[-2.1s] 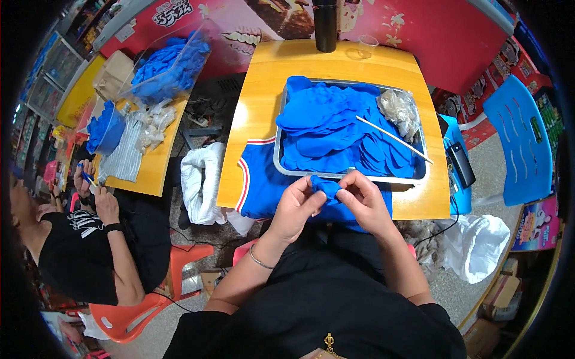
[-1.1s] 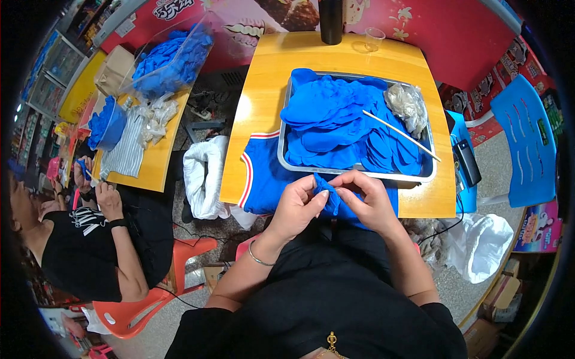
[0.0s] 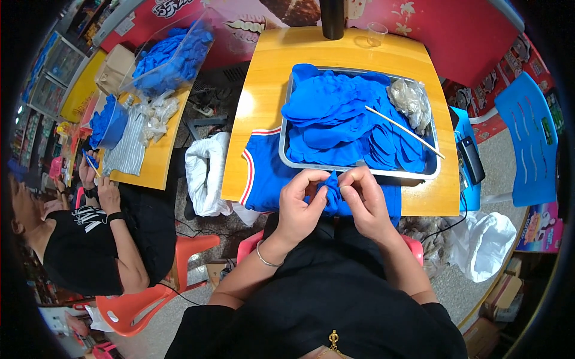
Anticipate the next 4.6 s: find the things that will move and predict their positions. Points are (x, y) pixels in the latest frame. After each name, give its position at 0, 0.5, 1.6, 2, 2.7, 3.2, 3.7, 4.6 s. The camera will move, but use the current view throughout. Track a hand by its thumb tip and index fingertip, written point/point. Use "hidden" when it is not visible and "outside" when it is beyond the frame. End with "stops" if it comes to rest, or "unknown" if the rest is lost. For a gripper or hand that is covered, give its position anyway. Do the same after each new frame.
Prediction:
blue fabric piece: (332, 190) (352, 200) (330, 184) (327, 189) (335, 178) (337, 193) (339, 164) (336, 176)
left hand: (330, 188)/(334, 175) (345, 200)/(347, 199) (311, 179)/(328, 176) (310, 179)/(323, 182) (325, 185)/(333, 174) (341, 201)/(331, 196) (343, 183)/(342, 182) (323, 176)/(337, 163)
right hand: (343, 188)/(344, 184) (350, 157)/(355, 152) (339, 194)/(350, 183) (341, 195)/(351, 187) (347, 181)/(344, 168) (341, 178)/(340, 176) (347, 168)/(354, 167) (342, 163)/(348, 170)

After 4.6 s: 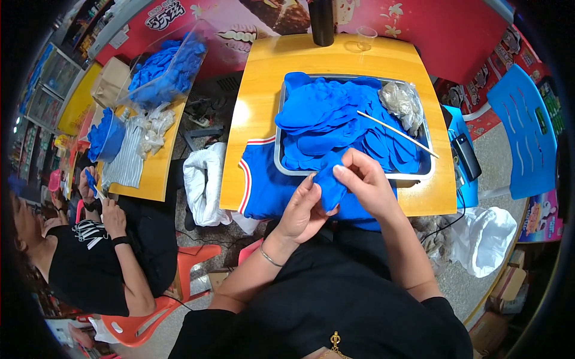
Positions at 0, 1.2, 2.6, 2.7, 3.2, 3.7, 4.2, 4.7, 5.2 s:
blue fabric piece: (331, 182) (316, 155) (337, 208) (337, 223) (347, 237) (343, 222) (337, 182) (301, 138) (313, 140)
wooden stick: (398, 134) (397, 133) (347, 162) (335, 164) (361, 161) (369, 164) (354, 135) (350, 148) (350, 161)
left hand: (317, 183)/(331, 169) (309, 170)/(310, 163) (305, 169)/(305, 165) (314, 172)/(310, 167) (339, 237)/(352, 229) (329, 221)/(334, 209) (329, 180)/(339, 172) (290, 129)/(302, 122) (313, 136)/(315, 129)
right hand: (335, 169)/(342, 176) (396, 130)/(399, 121) (347, 198)/(349, 179) (335, 201)/(342, 177) (363, 190)/(361, 183) (379, 193)/(368, 185) (344, 182)/(352, 167) (379, 161)/(367, 151) (369, 169)/(362, 155)

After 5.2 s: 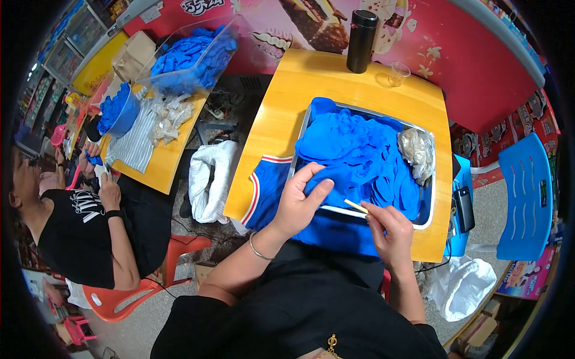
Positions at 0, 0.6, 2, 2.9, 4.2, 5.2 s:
blue fabric piece: (331, 185) (334, 186) (325, 213) (317, 212) (319, 204) (331, 209)
wooden stick: (358, 207) (346, 213) (346, 227) (345, 219) (340, 222) (349, 226)
left hand: (330, 179)/(333, 170) (346, 197)/(337, 164) (337, 214)/(345, 190) (314, 204)/(332, 185) (308, 189)/(333, 183) (333, 178)/(349, 170)
right hand: (372, 214)/(369, 202) (355, 220)/(346, 211) (353, 230)/(347, 221) (354, 227)/(349, 213) (349, 230)/(344, 222) (360, 231)/(352, 224)

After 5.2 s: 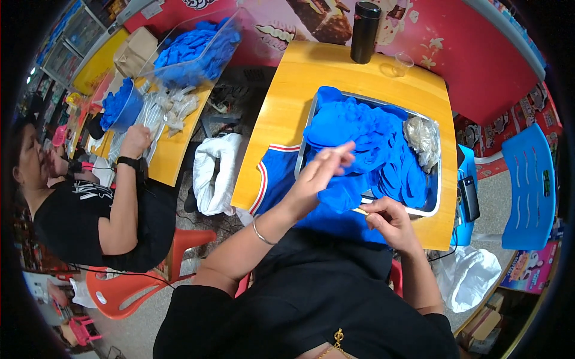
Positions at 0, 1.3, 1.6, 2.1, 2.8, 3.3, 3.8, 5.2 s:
blue fabric piece: (341, 194) (333, 203) (336, 209) (338, 196) (337, 200) (329, 185) (327, 187) (339, 206)
wooden stick: (359, 211) (355, 210) (357, 217) (358, 210) (358, 212) (353, 204) (354, 206) (354, 228)
left hand: (343, 161)/(358, 154) (343, 207)/(362, 195) (348, 210)/(369, 193) (337, 199)/(359, 168) (351, 202)/(370, 183) (328, 169)/(344, 161) (336, 179)/(342, 160) (349, 201)/(352, 183)
right hand: (370, 215)/(362, 208) (368, 216)/(363, 205) (362, 221)/(355, 213) (363, 217)/(360, 207) (360, 217)/(354, 209) (360, 212)/(353, 201) (360, 215)/(355, 202) (359, 227)/(351, 220)

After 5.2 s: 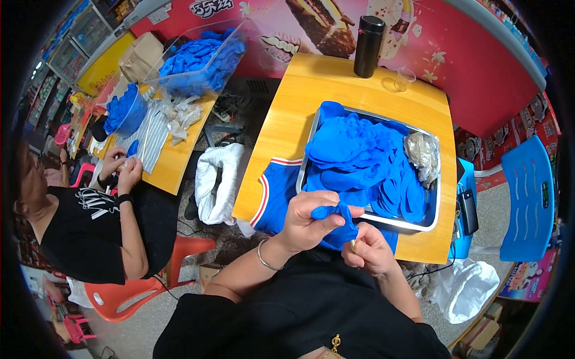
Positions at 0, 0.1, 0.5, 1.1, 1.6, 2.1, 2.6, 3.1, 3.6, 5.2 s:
blue fabric piece: (338, 223) (336, 212) (335, 206) (340, 229) (339, 226) (338, 226) (337, 230) (336, 220) (338, 220) (333, 221)
wooden stick: (352, 243) (354, 230) (358, 219) (359, 218) (360, 227) (357, 230) (356, 227) (355, 223) stops
left hand: (348, 219)/(351, 201) (343, 211)/(347, 191) (347, 204)/(344, 181) (343, 209)/(339, 200) (346, 212)/(344, 200) (344, 207)/(342, 198) (340, 214)/(336, 207) (334, 202)/(336, 198) (332, 202)/(333, 196) (346, 207)/(344, 199)
right hand: (357, 242)/(349, 235) (357, 232)/(352, 223) (363, 226)/(359, 213) (359, 227)/(362, 221) (359, 232)/(358, 223) (357, 234)/(355, 225) (358, 230)/(357, 223) stops

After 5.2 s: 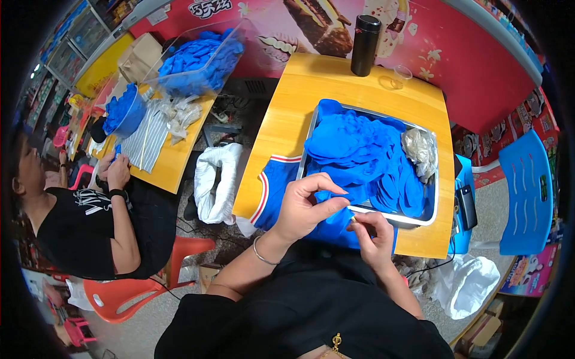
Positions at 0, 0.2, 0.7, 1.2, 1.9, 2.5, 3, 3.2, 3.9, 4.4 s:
blue fabric piece: (333, 214) (330, 219) (332, 206) (334, 193) (335, 177) (334, 186) stops
wooden stick: (352, 218) (350, 218) (348, 220) (354, 210) (391, 176) (404, 188) (404, 188) (404, 188) (404, 188) hidden
beige mesh wad: (418, 148) (418, 148) (418, 148) (418, 148) (418, 148) (414, 136) (419, 147) (392, 176) (397, 198) (407, 173)
left hand: (347, 200)/(344, 192) (336, 198)/(345, 186) (317, 172)/(340, 168) (343, 182)/(333, 160) (326, 138)/(329, 141) (344, 162)/(342, 150) (371, 180)/(371, 156) (389, 180)/(392, 166) (374, 185)/(377, 173) (356, 168)/(385, 172)
right hand: (356, 222)/(355, 214) (353, 225)/(351, 216) (354, 226)/(350, 219) (358, 217)/(357, 210) (401, 194)/(400, 190) (413, 147)/(418, 137) (430, 139)/(429, 139) (413, 170)/(412, 165) (399, 196)/(401, 192) (392, 172)/(398, 174)

